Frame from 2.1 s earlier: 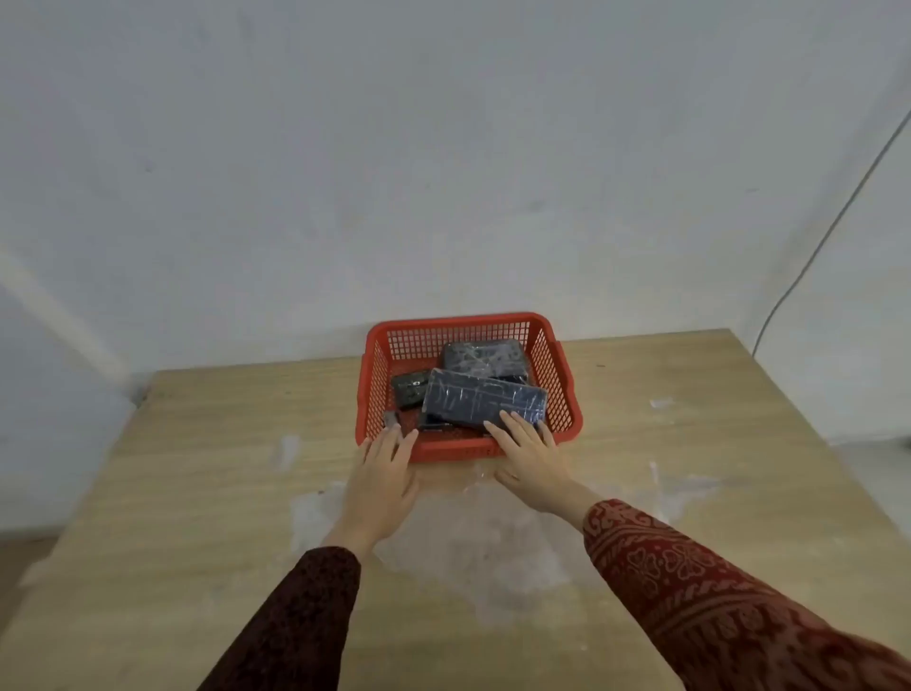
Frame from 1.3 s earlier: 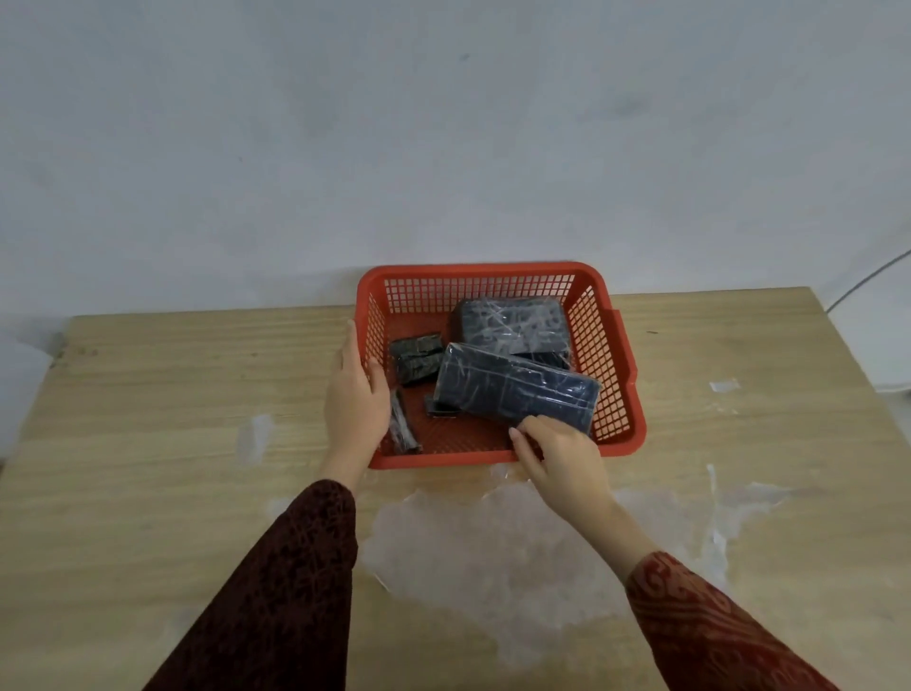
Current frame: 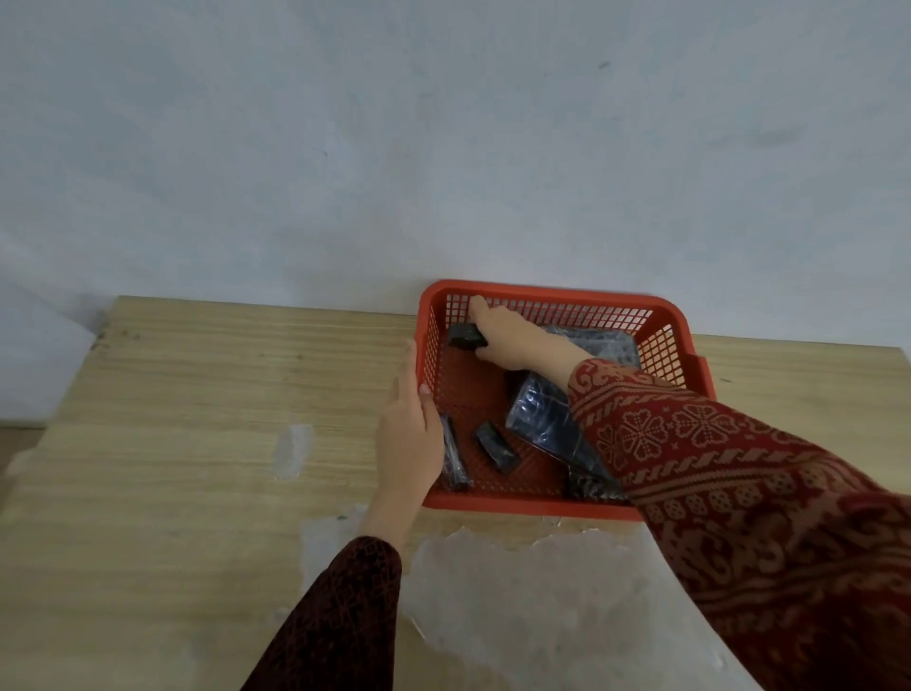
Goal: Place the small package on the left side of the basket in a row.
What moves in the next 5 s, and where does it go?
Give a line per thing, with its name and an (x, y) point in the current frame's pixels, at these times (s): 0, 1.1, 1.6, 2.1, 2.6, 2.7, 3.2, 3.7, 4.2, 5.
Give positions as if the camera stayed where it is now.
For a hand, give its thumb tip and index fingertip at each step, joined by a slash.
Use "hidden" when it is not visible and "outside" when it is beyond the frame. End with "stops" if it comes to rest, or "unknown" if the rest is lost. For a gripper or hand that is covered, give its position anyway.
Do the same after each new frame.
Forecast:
tiny black wrapped package: (497, 446) (497, 446) (497, 446) (497, 446) (497, 446) (497, 446) (497, 446) (486, 431) (465, 382) (461, 380)
long flat black wrapped package: (562, 430) (562, 430) (589, 440) (683, 440) outside outside outside stops
left hand: (425, 384)/(409, 338) (426, 384)/(409, 338) (424, 383)/(427, 355) (505, 525)/(514, 485) (504, 542)/(516, 487) (504, 541)/(517, 488) (504, 513)/(498, 482) (441, 407)/(411, 355) (432, 409)/(411, 355) (428, 410)/(409, 356)
right hand: (474, 358)/(473, 322) (470, 361)/(456, 338) (544, 449)/(537, 371) (619, 458)/(668, 357) (709, 632)/(780, 603) (698, 635)/(766, 609) (546, 482)/(541, 451) (486, 449)/(490, 418) (476, 380)/(473, 369) (432, 472)/(445, 424)

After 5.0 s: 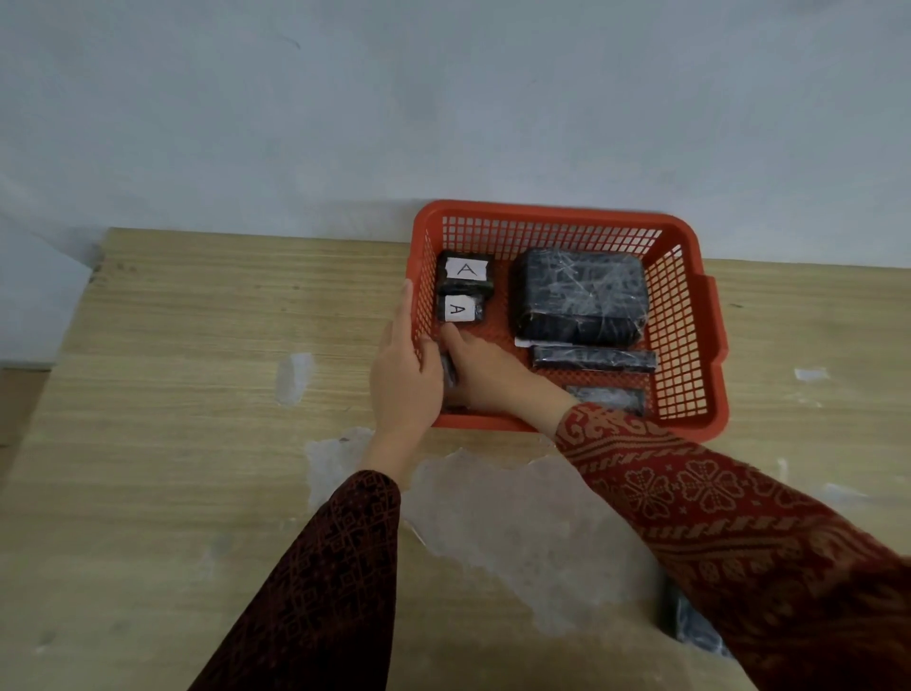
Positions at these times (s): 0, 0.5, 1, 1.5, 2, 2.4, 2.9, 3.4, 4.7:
short slim wrapped package: (448, 368) (464, 343) (468, 341) (455, 366) (465, 333) stops
small flat package with wide label: (606, 399) (606, 399) (606, 399) (606, 399) (606, 399) (606, 399) (578, 376) (482, 355) (470, 360)
long thin stick-shaped package: (594, 358) (594, 358) (594, 358) (594, 358) (594, 358) (594, 358) (594, 358) (594, 358) (574, 361)
right hand: (430, 397)/(443, 351) (477, 339)/(465, 323) (483, 338)/(466, 324) (457, 363)/(456, 339) (484, 337)/(471, 316) (574, 393)/(571, 360) (579, 368)/(567, 364) (476, 370)/(485, 345) (564, 373)/(569, 333)

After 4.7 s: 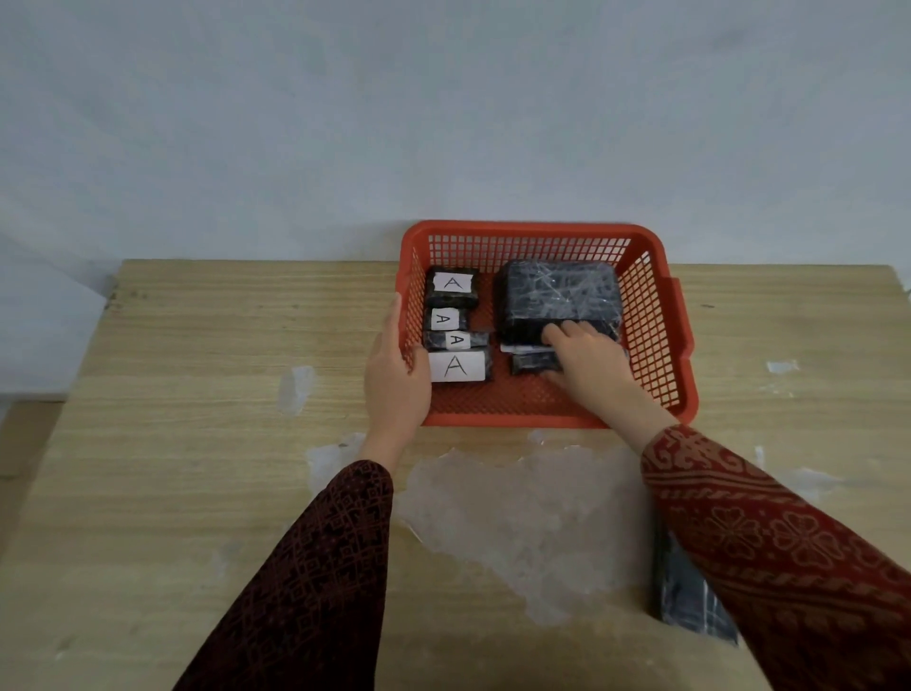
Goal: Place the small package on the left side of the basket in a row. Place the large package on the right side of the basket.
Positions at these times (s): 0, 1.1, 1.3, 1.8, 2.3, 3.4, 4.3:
long thin stick-shaped package: (552, 362) (478, 403) (487, 393) (518, 377) (534, 397) (489, 408) (489, 408)
left hand: (417, 345)/(396, 292) (408, 343)/(391, 295) (409, 342)/(392, 294) (410, 341)/(392, 294) (408, 343)/(393, 294) (423, 344)/(418, 302) (522, 284)/(499, 261)
right hand: (546, 374)/(549, 336) (485, 411)/(477, 392) (498, 398)/(488, 380) (523, 369)/(524, 361) (560, 399)/(560, 390) (546, 347)/(544, 343) (632, 291)/(661, 274)

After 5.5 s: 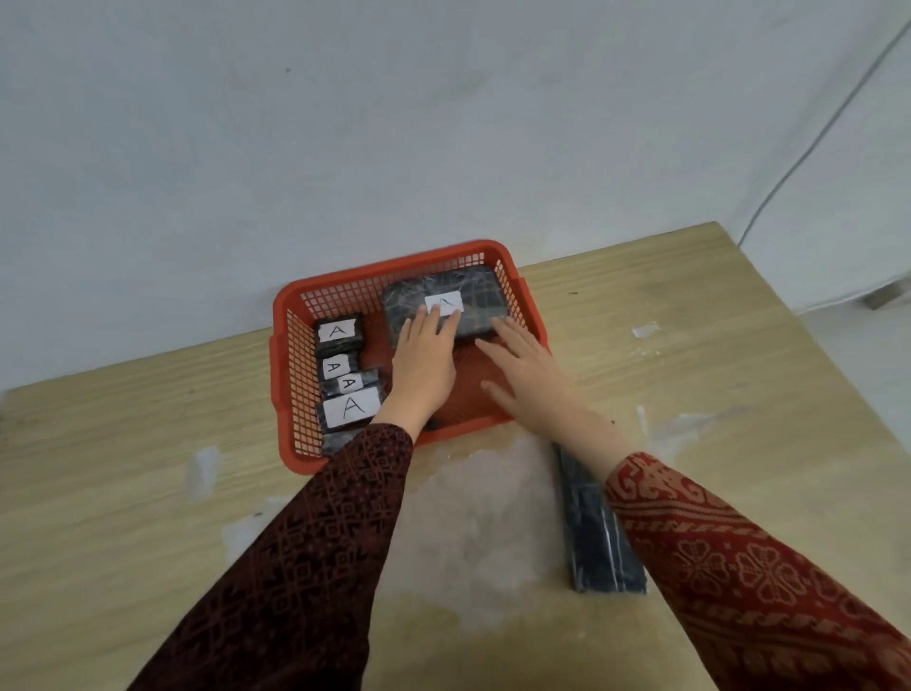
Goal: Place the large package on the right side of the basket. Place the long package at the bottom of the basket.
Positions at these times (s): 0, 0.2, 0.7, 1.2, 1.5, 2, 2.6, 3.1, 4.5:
long flat black wrapped package: (598, 520) (598, 520) (614, 507) (628, 405) (516, 337) (435, 335) (445, 357) (448, 377) (451, 379)
left hand: (448, 347)/(459, 306) (518, 399)/(543, 366) (573, 505)/(614, 466) (595, 411)/(543, 342) (469, 376)/(445, 359) (391, 310)/(384, 295) (394, 373)/(384, 364) (401, 389)/(386, 408) (451, 425)/(426, 401)
right hand: (490, 388)/(485, 346) (555, 478)/(555, 431) (621, 596)/(631, 523) (722, 427)/(713, 401) (572, 319)/(591, 280) (417, 275)/(411, 240) (473, 337)/(462, 326) (477, 368)/(471, 337) (470, 412)/(484, 375)

